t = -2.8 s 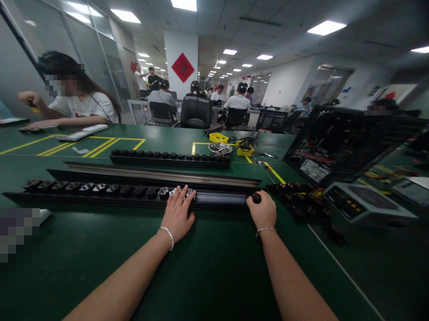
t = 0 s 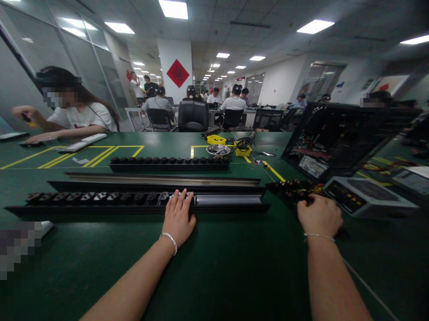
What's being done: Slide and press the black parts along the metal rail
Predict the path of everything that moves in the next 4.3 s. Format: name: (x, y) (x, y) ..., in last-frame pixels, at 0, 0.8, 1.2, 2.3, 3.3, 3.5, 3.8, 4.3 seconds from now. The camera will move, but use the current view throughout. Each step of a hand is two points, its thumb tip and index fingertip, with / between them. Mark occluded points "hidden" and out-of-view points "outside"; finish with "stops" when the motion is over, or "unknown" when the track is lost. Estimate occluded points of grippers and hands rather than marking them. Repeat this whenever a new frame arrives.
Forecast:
small round black part: (190, 198) (190, 198) (190, 198) (195, 197) (200, 197) stops
left hand: (190, 213)/(191, 193) (197, 215)/(195, 197) (197, 215)/(196, 198) (198, 217)/(202, 199) (200, 217)/(205, 199) (201, 218)/(206, 199) (203, 218)/(207, 199) (205, 218)/(207, 199)
right hand: (303, 201)/(307, 196) (241, 198)/(242, 191) stops

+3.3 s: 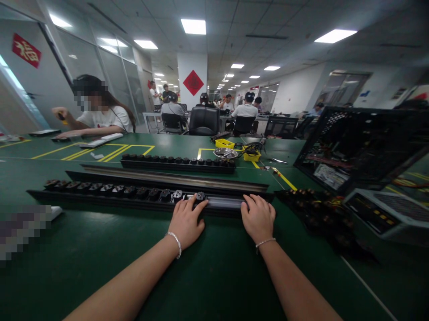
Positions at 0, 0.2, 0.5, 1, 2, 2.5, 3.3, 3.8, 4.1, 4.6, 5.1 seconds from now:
small round black part: (200, 197) (200, 198) (202, 197) (202, 197) (208, 198) (213, 199) (218, 199) (220, 199) (224, 198) (229, 199) (235, 198)
right hand: (245, 203)/(244, 196) (245, 203)/(244, 196) (245, 203)/(244, 196) (245, 203)/(244, 196) (242, 204)/(241, 196) (232, 210)/(230, 198) (213, 198)/(218, 193) (216, 199)/(219, 194) (220, 199)/(222, 195) (225, 200)/(227, 194) (231, 200)/(235, 192)

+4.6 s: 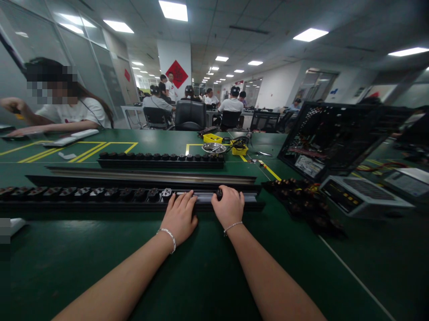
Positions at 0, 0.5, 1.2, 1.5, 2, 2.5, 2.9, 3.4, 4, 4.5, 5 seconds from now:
small round black part: (220, 193) (226, 193) (234, 193) (236, 193) (239, 192) (243, 192) (245, 192) (251, 192) (255, 192) (262, 192) (287, 198)
right hand: (217, 195)/(218, 189) (223, 194)/(226, 187) (231, 194)/(233, 188) (233, 195)/(236, 188) (237, 195)/(238, 188) (241, 194)/(241, 188) (244, 195)/(244, 189) (248, 194)/(250, 188) (251, 194)/(254, 188) (259, 194)/(261, 188) (282, 201)/(284, 195)

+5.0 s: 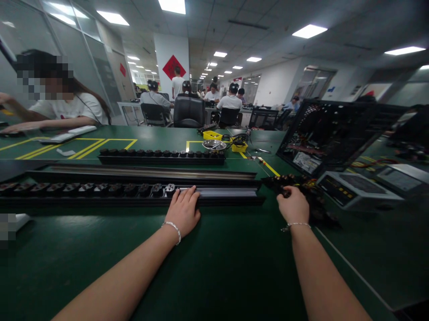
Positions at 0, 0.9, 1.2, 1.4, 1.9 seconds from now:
small round black part: (286, 193) (307, 213) (307, 212) (309, 211) hidden
left hand: (197, 208)/(200, 194) (197, 208)/(201, 194) (197, 208)/(200, 194) (197, 207)/(200, 193) (194, 198)/(191, 184)
right hand: (281, 195)/(283, 189) (303, 214)/(304, 208) (303, 213)/(304, 207) (304, 211)/(306, 205) (235, 193)/(235, 188)

